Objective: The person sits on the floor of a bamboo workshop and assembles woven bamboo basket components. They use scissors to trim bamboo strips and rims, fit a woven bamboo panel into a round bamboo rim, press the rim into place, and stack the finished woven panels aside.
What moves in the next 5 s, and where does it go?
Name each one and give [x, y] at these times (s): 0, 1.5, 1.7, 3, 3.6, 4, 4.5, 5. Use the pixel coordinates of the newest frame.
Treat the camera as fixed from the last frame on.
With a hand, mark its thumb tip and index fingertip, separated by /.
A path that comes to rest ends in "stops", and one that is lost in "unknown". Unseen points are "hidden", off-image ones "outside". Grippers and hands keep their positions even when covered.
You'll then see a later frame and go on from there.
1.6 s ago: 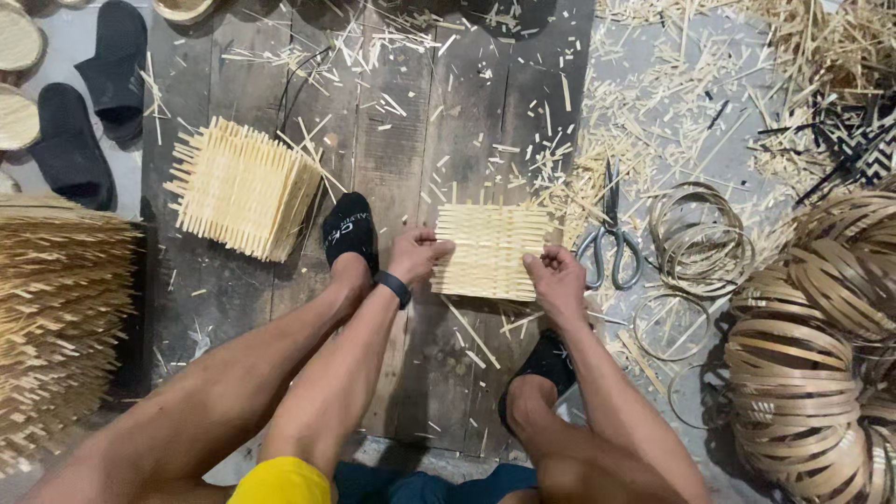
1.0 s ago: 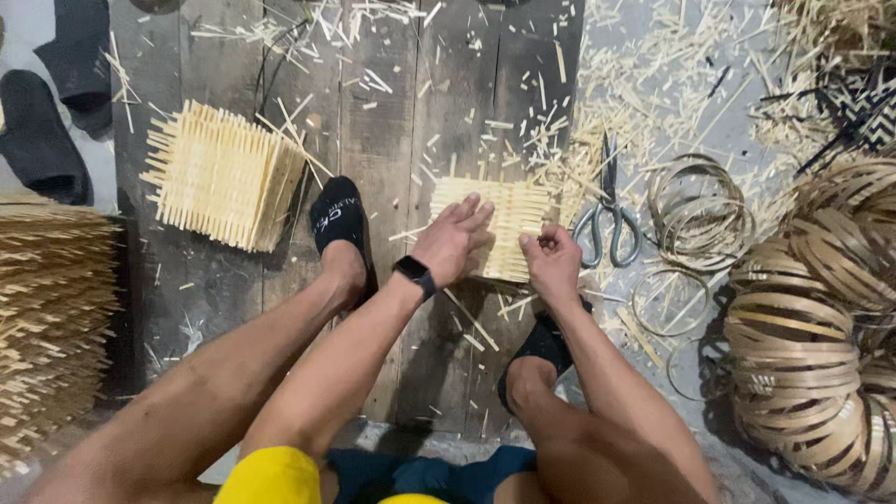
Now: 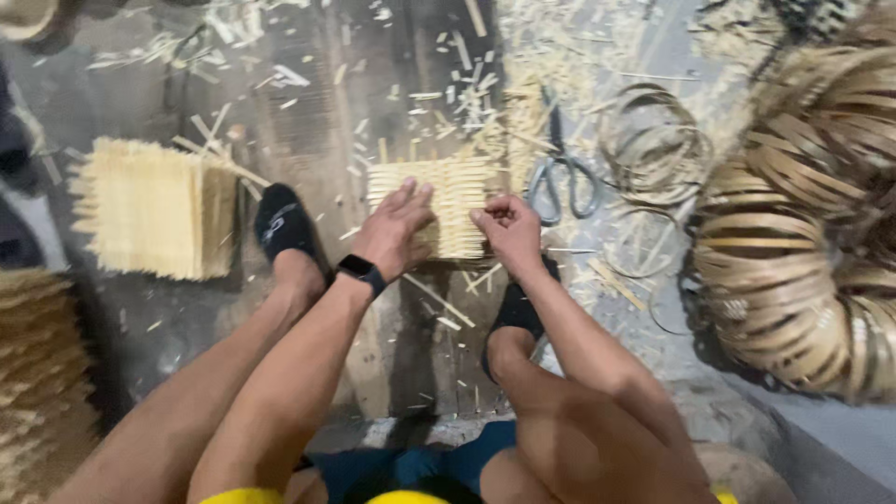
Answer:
thin bamboo rim ring: hidden [496, 340] [509, 349] [427, 231] [426, 214] [434, 212] stops
left hand: [422, 252]/[429, 219] [446, 200]/[457, 270] [436, 206]/[446, 283] [390, 162]/[388, 195] [368, 153]/[371, 183] [383, 196]/[379, 188] [384, 198]/[380, 194] [390, 199]/[385, 193]
right hand: [478, 215]/[487, 212] [466, 284]/[466, 265] [459, 294]/[471, 272] [473, 174]/[480, 209] [471, 183]/[463, 189] [471, 199]/[477, 189] stops

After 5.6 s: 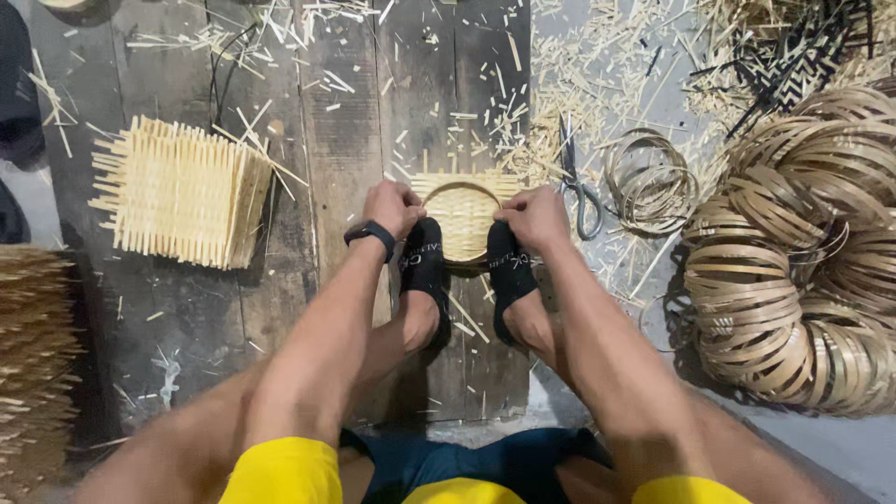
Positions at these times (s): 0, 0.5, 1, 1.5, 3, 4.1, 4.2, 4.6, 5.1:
large metal scissors: [571, 182] [571, 182] [571, 182] [571, 182] [579, 201] [550, 219] [544, 218] stops
round wooden mold with block handle: hidden hidden hidden hidden [472, 231] [487, 216] [488, 216] [483, 216] [492, 222]
woven bamboo panel: [462, 218] [462, 218] [462, 218] [462, 218] [480, 229] [493, 216] [495, 215] [490, 215] [498, 220]
thin bamboo rim ring: [461, 221] [469, 225] [469, 227] [453, 226] [472, 231] [486, 218] [487, 217] [481, 217] [489, 222]
left hand: [420, 210]/[415, 204] [466, 182]/[466, 181] [466, 183]/[459, 184] [411, 197]/[397, 200] [483, 259]/[466, 205] [493, 245]/[481, 195] [494, 247]/[489, 196] [498, 241]/[473, 197] [485, 248]/[492, 206]
right hand: [501, 212]/[509, 204] [454, 260]/[454, 276] [495, 195]/[497, 207] [432, 188]/[446, 190] [569, 235]/[577, 217] [565, 232]/[582, 225] [556, 244]/[585, 231] stops

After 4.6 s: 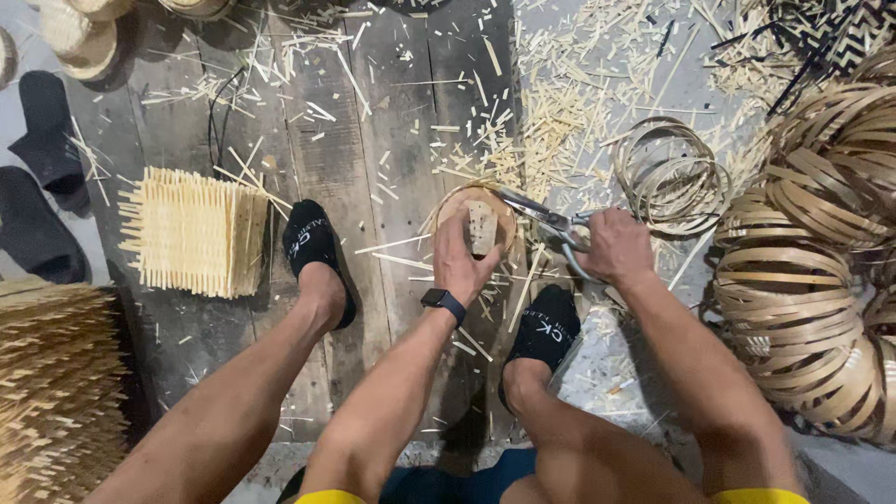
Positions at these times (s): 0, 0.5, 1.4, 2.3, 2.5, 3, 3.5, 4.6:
large metal scissors: [554, 223] [548, 222] [540, 221] [538, 221] [550, 226] [560, 224] [584, 196] [580, 228]
round wooden mold with block handle: [479, 225] [487, 232] [480, 240] [481, 235] [481, 234] [482, 235] [483, 246] [472, 244]
woven bamboo panel: [477, 227] [484, 232] [477, 238] [480, 236] [480, 236] [483, 235] [485, 242] [472, 246]
thin bamboo rim ring: [477, 227] [484, 232] [478, 237] [481, 236] [481, 236] [482, 235] [484, 243] [472, 246]
left hand: [497, 251]/[466, 207] [482, 260]/[485, 215] [492, 259]/[473, 212] [487, 253]/[467, 212] [473, 256]/[471, 213] [479, 265]/[485, 219] [460, 217]/[460, 209] [442, 223]/[441, 220]
right hand: [569, 248]/[602, 232] [568, 245]/[597, 229] [558, 242]/[589, 224] [557, 245]/[583, 222] [571, 242]/[594, 242] [579, 242]/[599, 240] [526, 248]/[533, 218] [582, 279]/[591, 264]

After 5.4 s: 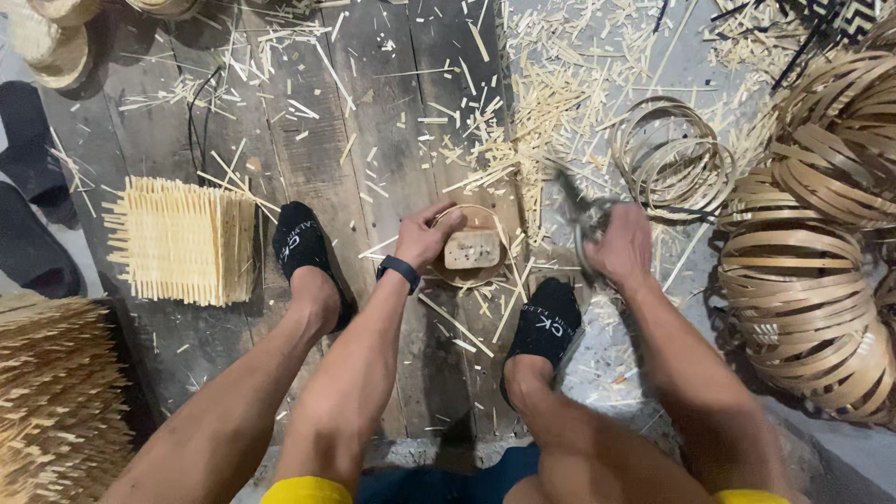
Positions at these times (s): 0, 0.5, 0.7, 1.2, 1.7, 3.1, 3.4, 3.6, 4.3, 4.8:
large metal scissors: [582, 217] [577, 173] stops
round wooden mold with block handle: [470, 246] [470, 253] [472, 253] [472, 239] [471, 237] [515, 236] [496, 222] [485, 218] [462, 209] hidden
woven bamboo panel: [469, 245] [470, 249] [472, 249] [472, 247] [471, 242] outside stops
thin bamboo rim ring: [469, 245] [470, 249] [472, 249] [472, 244] [470, 240] outside stops
woven bamboo panel: hidden hidden hidden hidden hidden hidden hidden [181, 220] [186, 217] [453, 224]
woven bamboo panel with long protruding strips: hidden hidden hidden hidden hidden hidden hidden hidden [197, 222] [234, 104]
left hand: [457, 215]/[452, 204] [458, 218]/[458, 210] [462, 218]/[461, 212] [441, 226]/[447, 217] [450, 255]/[453, 250] outside [465, 211]/[468, 224] [465, 213]/[462, 204] [194, 219]/[176, 208] [454, 285]/[469, 264]
right hand: [580, 229]/[597, 220] [505, 237]/[504, 235] [505, 237]/[510, 236] [508, 247]/[505, 249] [508, 243]/[509, 251] [531, 235]/[523, 233] [514, 241]/[506, 237] [507, 216]/[502, 219] [502, 226]/[497, 240] [510, 208]/[505, 211]

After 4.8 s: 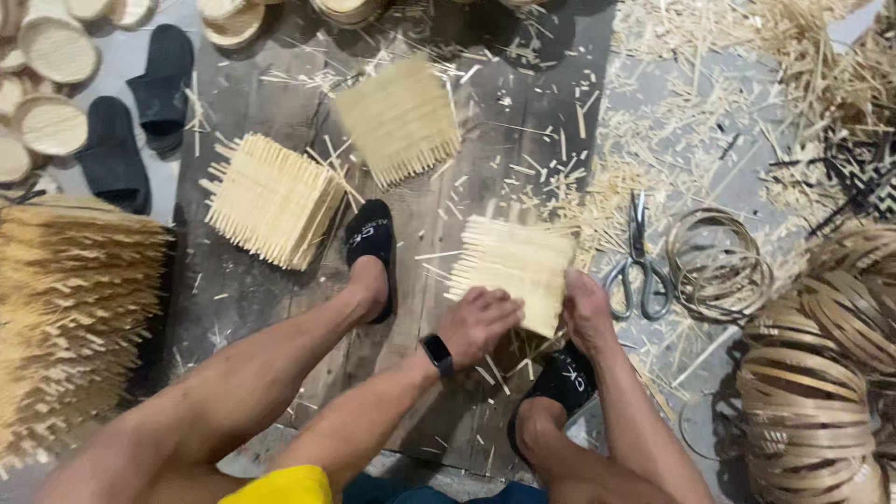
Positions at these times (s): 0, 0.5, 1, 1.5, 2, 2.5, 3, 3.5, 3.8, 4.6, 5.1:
woven bamboo panel with long protruding strips: [398, 120] [435, 105] stops
thin bamboo rim ring: hidden hidden hidden [721, 274] [569, 272] [574, 349] [543, 269] [530, 291] [521, 266] [514, 269] [514, 273]
left hand: [500, 325]/[521, 310] [474, 266]/[468, 259] [456, 274]/[446, 255] [468, 251]/[453, 223] [516, 230]/[530, 222] [534, 199]/[544, 271] [495, 189]/[528, 218] [519, 226]/[501, 256] [488, 210]/[493, 226] [477, 254]/[471, 246] [480, 258]/[474, 247]
right hand: [562, 274]/[554, 276] [541, 275]/[550, 264] [605, 277]/[618, 269] [688, 297]/[676, 297] [633, 298]/[647, 260] [547, 290]/[555, 277] [589, 238]/[586, 219] [589, 243]/[592, 277] [579, 259]/[566, 262] [551, 271]/[560, 263] [553, 270]/[561, 265]

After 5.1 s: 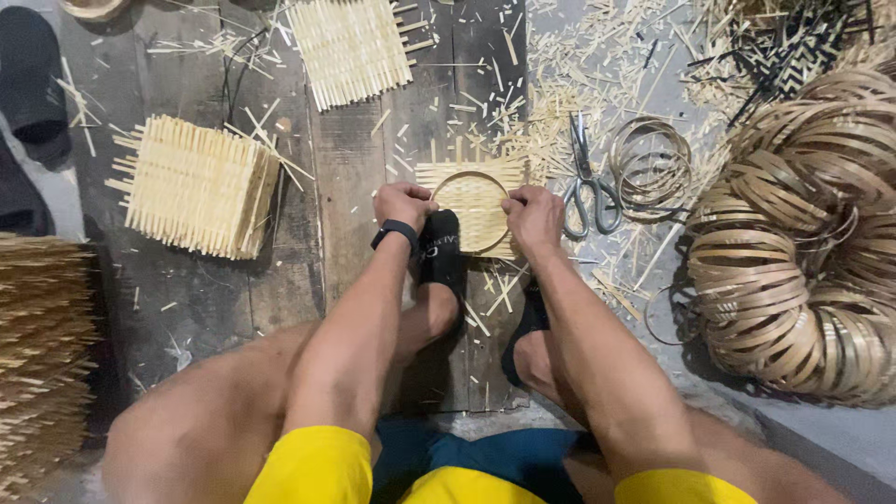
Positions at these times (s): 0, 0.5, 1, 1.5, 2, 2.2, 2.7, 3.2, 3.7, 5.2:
large metal scissors: [585, 178] [585, 178] [585, 178] [585, 178] [585, 178] [585, 178] [585, 178] [585, 178] [590, 189] [562, 201]
round wooden mold with block handle: hidden hidden hidden hidden hidden hidden hidden [476, 194] [470, 206] [485, 211]
woven bamboo panel: [470, 209] [470, 209] [470, 209] [470, 209] [470, 209] [470, 209] [473, 209] [492, 205] [485, 193] [503, 197]
left hand: [432, 205]/[424, 196] [437, 203]/[426, 196] [486, 179]/[486, 172] [485, 178]/[475, 177] [483, 179]/[470, 175] [456, 174]/[438, 165] [438, 194]/[436, 198] [469, 230]/[482, 216] [487, 233]/[472, 181] [495, 238]/[482, 185]
right hand: [506, 201]/[512, 194] [509, 202]/[513, 197] [465, 254]/[464, 269] [509, 217]/[520, 217] [504, 195]/[510, 200] [455, 168]/[465, 176] [489, 143]/[490, 150] [592, 232]/[595, 225] [573, 229]/[588, 217] [555, 237]/[582, 221]

